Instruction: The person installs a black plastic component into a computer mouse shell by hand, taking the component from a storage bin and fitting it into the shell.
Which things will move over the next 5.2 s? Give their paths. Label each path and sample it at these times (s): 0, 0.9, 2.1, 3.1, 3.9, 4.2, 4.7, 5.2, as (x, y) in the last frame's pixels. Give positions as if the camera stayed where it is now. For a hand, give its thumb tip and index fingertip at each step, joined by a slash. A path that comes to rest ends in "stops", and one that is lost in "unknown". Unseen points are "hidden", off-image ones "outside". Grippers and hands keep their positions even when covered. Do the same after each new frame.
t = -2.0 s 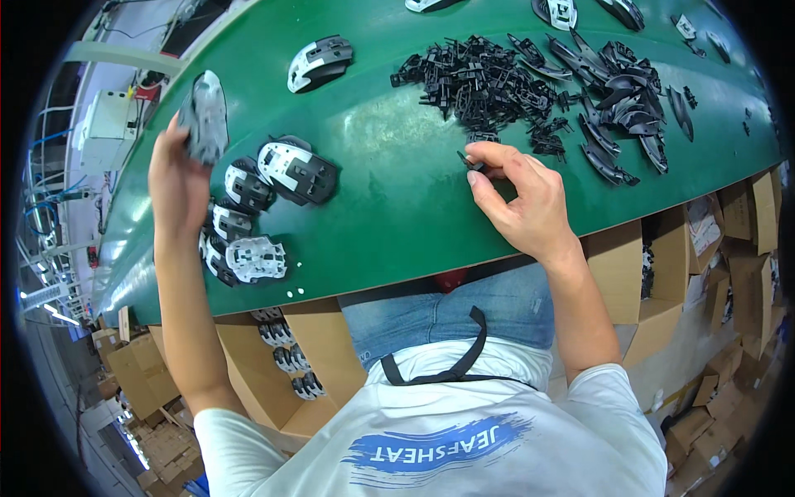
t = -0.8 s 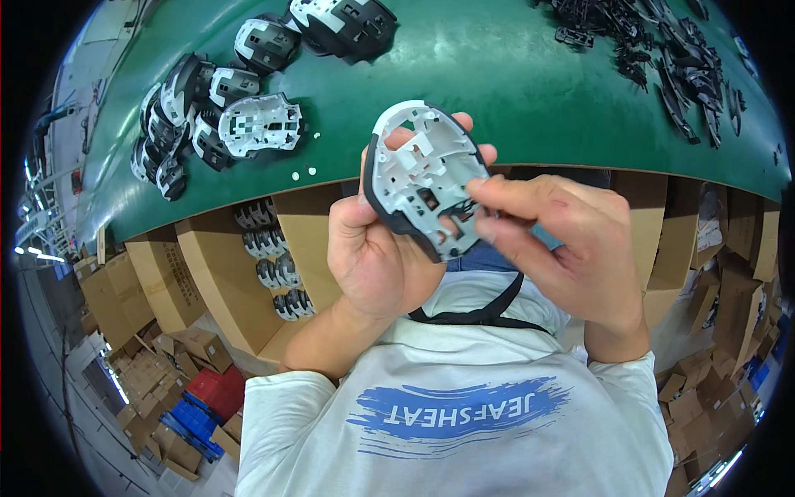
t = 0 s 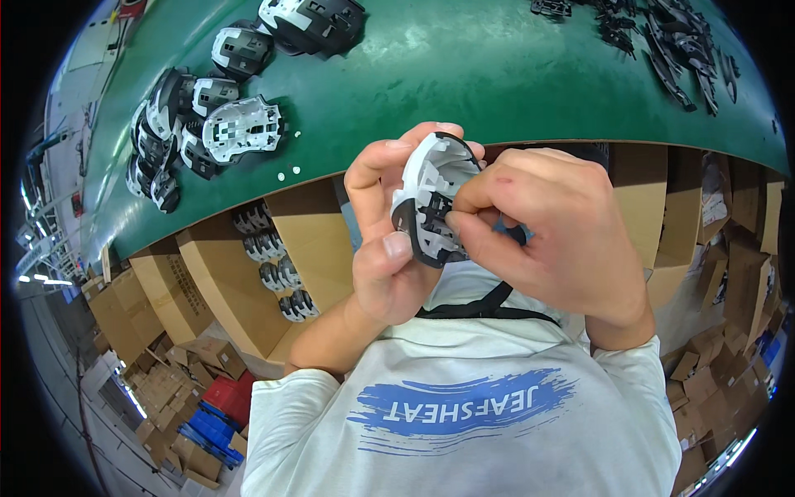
black and white mouse shell: (435, 199) (406, 210) (442, 213) (432, 219) (405, 201) (407, 201) (409, 224) (426, 215)
small black plastic component: (436, 211) (425, 206) (442, 211) (433, 210) (406, 196) (407, 197) (402, 224) (419, 215)
left hand: (401, 248)/(397, 129) (366, 287)/(327, 133) (363, 192)/(441, 136) (360, 255)/(405, 149) (299, 193)/(379, 120) (296, 192)/(380, 116) (325, 270)/(375, 132) (337, 226)/(412, 148)
right hand: (473, 218)/(477, 211) (477, 203)/(459, 152) (474, 259)/(466, 199) (458, 311)/(445, 257) (467, 291)/(455, 246) (469, 289)/(456, 249) (432, 331)/(437, 252) (438, 316)/(439, 254)

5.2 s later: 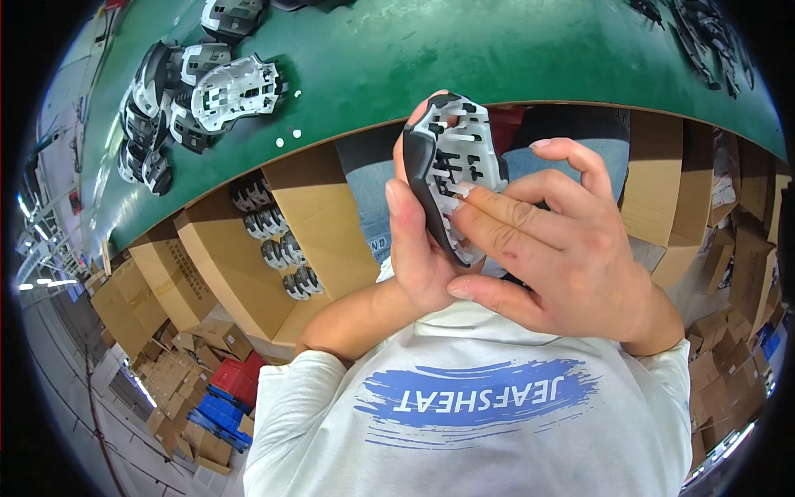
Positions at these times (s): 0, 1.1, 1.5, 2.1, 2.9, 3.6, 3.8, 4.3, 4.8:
black and white mouse shell: (452, 178) (240, 244) (344, 272) hidden hidden hidden hidden hidden hidden
black and white mouse shell: hidden hidden hidden outside outside (483, 40) (500, 64) (484, 88) (469, 76)
small black plastic component: hidden hidden hidden hidden outside (562, 54) (506, 66) (485, 62) (449, 59)
left hand: (347, 191)/(431, 103) (216, 262)/(225, 223) (352, 271)/(333, 266) (222, 255)/(207, 251) unknown
right hand: (466, 294)/(467, 223) (542, 81)/outside outside (520, 38)/(509, 3) outside (589, 56)/(600, 20) (561, 65)/(555, 32) (532, 67)/(509, 34) (510, 75)/(496, 17)

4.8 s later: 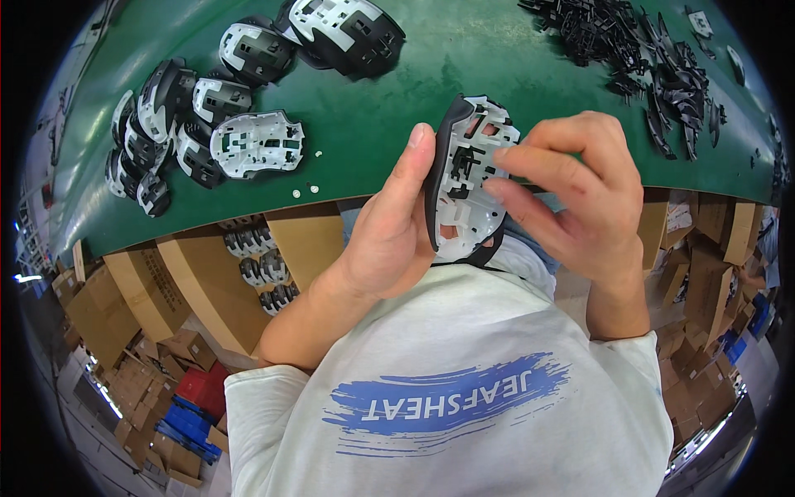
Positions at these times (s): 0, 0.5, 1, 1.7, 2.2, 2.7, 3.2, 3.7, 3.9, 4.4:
black and white mouse shell: (472, 178) (468, 183) (460, 183) (417, 180) (232, 248) hidden hidden hidden hidden hidden
small black plastic component: (463, 171) (454, 179) (433, 180) (405, 182) hidden hidden hidden hidden hidden hidden
black and white mouse shell: outside outside outside outside outside outside outside outside outside (326, 170)
small black plastic component: hidden hidden hidden hidden hidden hidden hidden (513, 7) (520, 7) (480, 23)
left hand: (411, 124)/(495, 130) (390, 142)/(479, 129) (411, 180)/(460, 132) (305, 176)/(408, 128) (226, 245)/(226, 242) (225, 206)/(213, 199) (124, 247)/(119, 248) outside outside (233, 197)/(302, 123)
right hand: (503, 184)/(507, 154) (500, 257)/(495, 212) (459, 287)/(459, 227) (486, 261)/(472, 243) (544, 120)/(537, 107) (516, 126)/(510, 113) (524, 25)/(530, 5) (531, 39)/(543, 24) (521, 17)/(535, 8) (490, 15)/outside

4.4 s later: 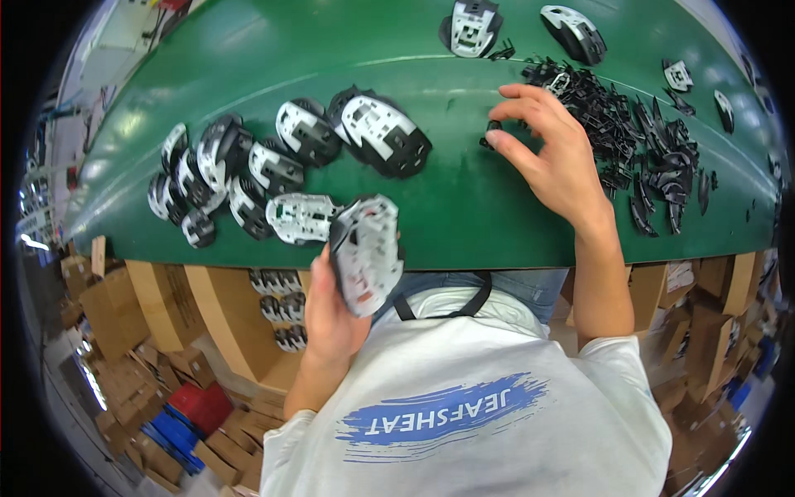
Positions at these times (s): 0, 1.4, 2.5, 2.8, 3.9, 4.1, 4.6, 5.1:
black and white mouse shell: (366, 253) (454, 220) (451, 234) (445, 228) (418, 230) (418, 238) (278, 317) hidden
small black plastic component: (492, 134) (455, 209) (450, 224) (441, 223) (416, 222) (416, 229) hidden hidden
left hand: (297, 264)/(349, 212) (410, 208)/(457, 189) (408, 218)/(459, 201) (378, 212)/(449, 197) (346, 227)/(423, 198) (340, 228)/(422, 201) (242, 336)/(277, 283) (280, 251)/(265, 245)
right hand: (499, 132)/(506, 113) (462, 215)/(473, 208) (470, 232)/(475, 230) (474, 281)/(466, 256) (437, 302)/(430, 278) (443, 305)/(428, 295) (529, 221)/(520, 208) (500, 234)/(493, 223)

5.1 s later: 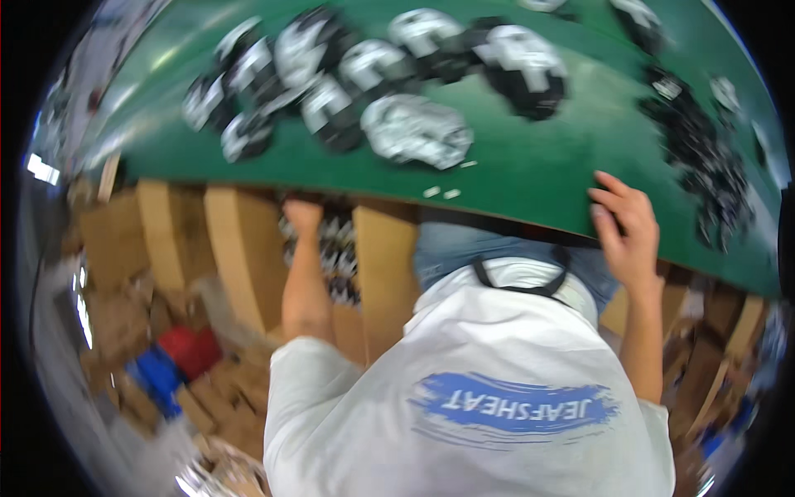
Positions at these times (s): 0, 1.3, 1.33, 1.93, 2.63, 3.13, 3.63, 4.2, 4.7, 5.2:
black and white mouse shell: (544, 4) outside outside (575, 179) (572, 196) (574, 208) (576, 211) (570, 205) (561, 202) (553, 202)
small black plastic component: hidden (645, 167) (647, 165) (594, 174) (589, 196) (585, 207) (585, 207) (581, 204) (566, 197) (556, 198)
left hand: (319, 192)/(303, 184) outside outside (563, 150)/(595, 128) (552, 160)/(599, 140) (562, 168)/(597, 159) (573, 178)/(592, 151) (579, 200)/(577, 142) (520, 168)/(570, 133) (506, 176)/(558, 127)
right hand: (601, 206)/(599, 193) (649, 176)/(649, 163) (651, 174)/(651, 161) (605, 178)/(619, 178) (603, 206)/(614, 190) (598, 211)/(611, 209) (585, 274)/(595, 242) (581, 271)/(577, 241) (569, 266)/(569, 238) (576, 262)/(565, 232)

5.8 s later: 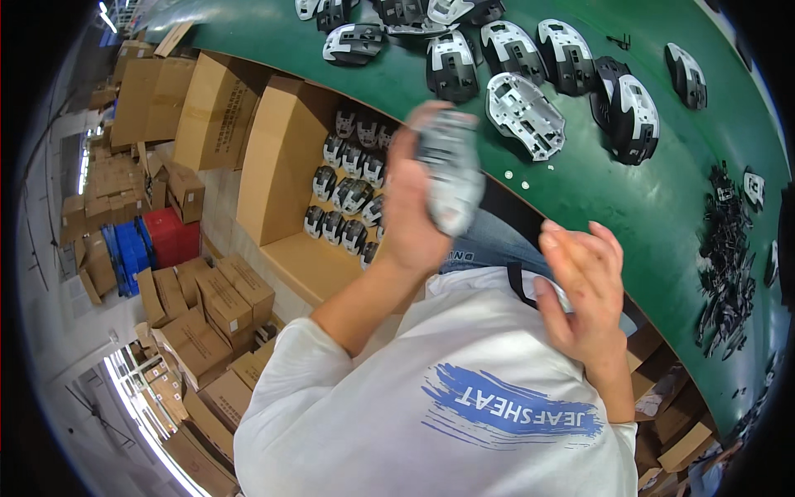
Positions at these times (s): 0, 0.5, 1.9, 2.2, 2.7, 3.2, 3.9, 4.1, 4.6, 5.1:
black and white mouse shell: (686, 75) (686, 75) (686, 75) (686, 75) (661, 56) (643, 4) (528, 268) (525, 262) (551, 260) (563, 260)
small black plastic component: (619, 41) (619, 41) (580, 1) (664, 41) hidden hidden hidden hidden hidden hidden
small black plastic component: hidden hidden (696, 226) (699, 227) (701, 186) stops
black and white mouse shell: hidden hidden (735, 152) (735, 152) (735, 152) (735, 152) (735, 152) (735, 152) (722, 128) (724, 136)
left hand: (406, 159)/(433, 109) (382, 138)/(380, 121) (592, 14)/(598, 7) (680, 63)/(686, 60) (699, 58)/(674, 26) outside (512, 264)/(549, 234) (508, 256)/(547, 231) (535, 254)/(572, 227) (550, 254)/(582, 230)
right hand: (549, 275)/(546, 237) (604, 256)/(608, 236) (687, 236)/(702, 232) (683, 235)/(696, 229) (691, 242)/(706, 231) (701, 251)/(714, 244) (703, 121)/(705, 116) (713, 157)/(713, 150) (731, 154)/(743, 151) (736, 171)/(744, 159)

